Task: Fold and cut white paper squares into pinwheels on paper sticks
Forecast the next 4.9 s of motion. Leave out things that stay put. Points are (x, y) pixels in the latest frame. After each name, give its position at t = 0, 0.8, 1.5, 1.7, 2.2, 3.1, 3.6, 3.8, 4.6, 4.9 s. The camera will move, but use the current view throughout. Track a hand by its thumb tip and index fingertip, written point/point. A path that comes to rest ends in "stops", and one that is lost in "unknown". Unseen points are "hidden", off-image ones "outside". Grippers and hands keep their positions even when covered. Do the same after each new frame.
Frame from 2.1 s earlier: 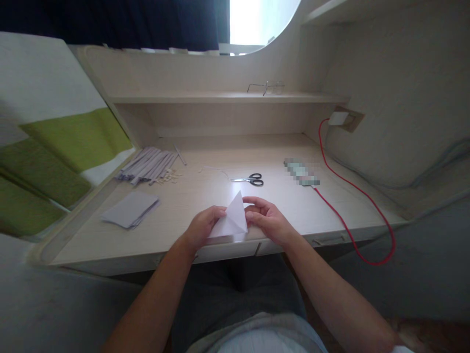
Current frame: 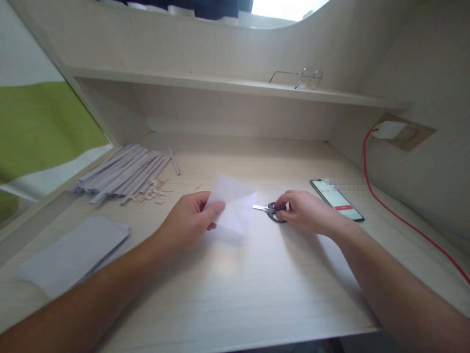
creased white paper square: (231, 204) (212, 188) (206, 183) (202, 181) (207, 187) (208, 188) (208, 188) (207, 188) (212, 190) (219, 195)
black-handled scissors: (269, 210) (271, 206) (255, 227) (254, 232) (250, 241) (250, 239) stops
left hand: (226, 205)/(218, 220) (212, 190)/(207, 199) (203, 189)/(194, 215) (199, 186)/(188, 211) (203, 190)/(193, 214) (205, 192)/(194, 216) (206, 192)/(195, 217) (206, 192)/(193, 219) (209, 195)/(196, 218) (217, 199)/(202, 224)
right hand: (277, 214)/(277, 216) (271, 221)/(274, 225) (244, 250)/(254, 245) (244, 257)/(250, 253) (239, 273)/(251, 261) (239, 269)/(252, 259) (238, 266)/(253, 258) (238, 263)/(254, 259) (237, 261)/(257, 258) (238, 260)/(253, 255)

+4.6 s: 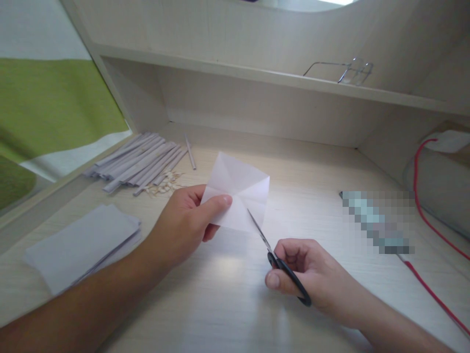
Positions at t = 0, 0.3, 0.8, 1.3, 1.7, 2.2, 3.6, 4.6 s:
creased white paper square: (236, 193) (244, 200) (244, 201) (245, 201) (246, 203) (247, 203) (238, 192) (270, 210)
black-handled scissors: (273, 255) (274, 253) (274, 253) (274, 253) (274, 253) (274, 253) (312, 211) (306, 221)
left hand: (232, 199)/(216, 225) (241, 205)/(221, 233) (240, 206)/(222, 234) (236, 201)/(223, 229) (238, 204)/(224, 232) (238, 204)/(225, 233) (229, 206)/(219, 221) (259, 230)/(253, 245)
right hand: (260, 286)/(281, 282) (263, 288)/(278, 278) (262, 279)/(282, 278) (261, 280)/(283, 277) (260, 277)/(282, 277) (261, 278)/(283, 277) (281, 234)/(290, 231) (277, 236)/(283, 233)

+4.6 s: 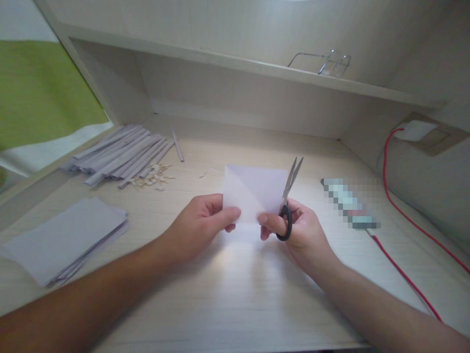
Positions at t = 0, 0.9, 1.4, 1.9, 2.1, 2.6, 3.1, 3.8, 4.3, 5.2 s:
creased white paper square: (253, 194) (216, 160) (228, 170) (227, 174) (225, 173) (224, 173) (234, 183) (234, 182) (234, 182) (224, 172)
black-handled scissors: (285, 203) (263, 224) (260, 232) (260, 232) (259, 232) (259, 231) (260, 229) (260, 230) (260, 229) (294, 193)
left hand: (243, 212)/(237, 227) (201, 171)/(196, 189) (211, 179)/(203, 205) (219, 184)/(207, 209) (220, 186)/(208, 211) (220, 186)/(209, 211) (230, 197)/(214, 221) (229, 196)/(213, 221) (229, 197)/(214, 221) (216, 187)/(211, 194)
right hand: (259, 217)/(266, 215) (250, 244)/(256, 247) (247, 261)/(262, 260) (247, 260)/(266, 260) (246, 259)/(268, 261) (244, 253)/(269, 261) (245, 253)/(262, 256) (246, 248)/(271, 258) (244, 247)/(270, 258) (271, 205)/(277, 211)

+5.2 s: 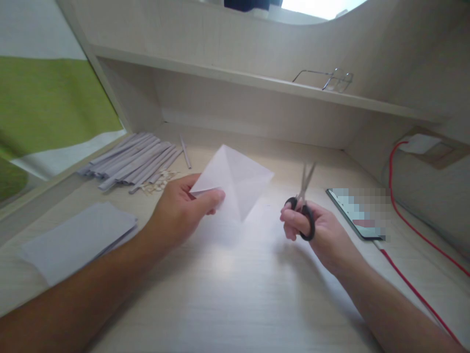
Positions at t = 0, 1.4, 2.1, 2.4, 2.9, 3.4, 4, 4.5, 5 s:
creased white paper square: (234, 181) (255, 211) (230, 176) (236, 180) (236, 180) (234, 180) (235, 181) (243, 190) (242, 190)
black-handled scissors: (301, 203) (294, 210) (270, 234) (266, 242) stops
left hand: (225, 196)/(220, 202) (249, 216)/(241, 235) (221, 184)/(213, 209) (226, 188)/(217, 214) (226, 188)/(216, 214) (226, 188)/(216, 214) (225, 188)/(216, 212) (234, 197)/(222, 224) (233, 197)/(223, 221)
right hand: (278, 214)/(284, 221) (268, 227)/(273, 239) (257, 260)/(258, 262) (253, 277)/(268, 275) (253, 275)/(272, 274) (253, 267)/(277, 272) (251, 264)/(277, 272) (250, 269)/(267, 270) (251, 259)/(276, 270)

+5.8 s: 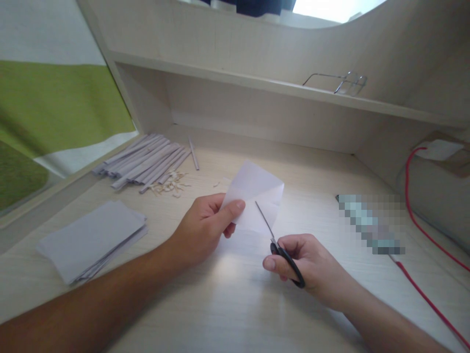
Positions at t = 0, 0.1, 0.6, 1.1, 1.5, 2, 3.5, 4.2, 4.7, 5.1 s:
creased white paper square: (253, 197) (253, 197) (254, 196) (251, 198) (252, 196) (252, 195) (253, 198) (219, 159) (260, 244) (269, 218)
black-handled scissors: (276, 246) (277, 245) (278, 244) (278, 243) (277, 244) (278, 245) (279, 245) (278, 243) (297, 224) (308, 216)
left hand: (246, 203)/(233, 228) (246, 203)/(234, 227) (249, 201)/(235, 227) (247, 200)/(235, 227) (246, 202)/(234, 229) (244, 202)/(234, 226) (244, 204)/(234, 228) (214, 175)/(211, 189) (261, 230)/(256, 237) (262, 224)/(249, 244)
right hand: (260, 262)/(285, 278) (259, 262)/(285, 277) (262, 257)/(286, 271) (263, 258)/(288, 271) (262, 259)/(286, 272) (261, 261)/(284, 273) (262, 262)/(287, 274) (265, 258)/(279, 265) (275, 242)/(275, 242) (281, 226)/(285, 235)

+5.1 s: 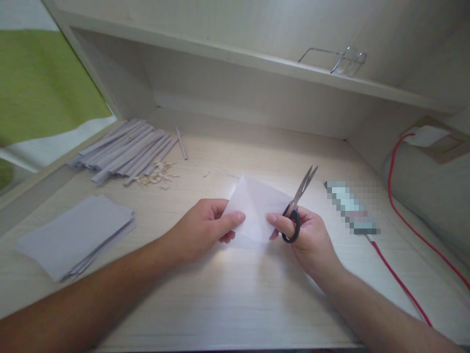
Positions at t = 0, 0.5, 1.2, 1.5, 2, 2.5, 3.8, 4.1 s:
creased white paper square: (256, 209) (225, 172) (232, 179) (233, 180) (232, 179) (231, 180) (240, 189) (240, 189)
black-handled scissors: (294, 206) (261, 238) (260, 238) (261, 238) (262, 239) (262, 238) stops
left hand: (248, 216)/(236, 236) (214, 180)/(207, 197) (222, 187)/(214, 211) (222, 188)/(214, 212) (222, 188)/(214, 211) (221, 188)/(212, 211) (231, 197)/(218, 220) (231, 198)/(217, 220)
right hand: (267, 216)/(271, 224) (249, 262)/(257, 262) (247, 270)/(257, 267) (247, 268)/(258, 267) (247, 262)/(265, 266) (246, 260)/(272, 265) (246, 251)/(270, 261) (247, 251)/(271, 260)

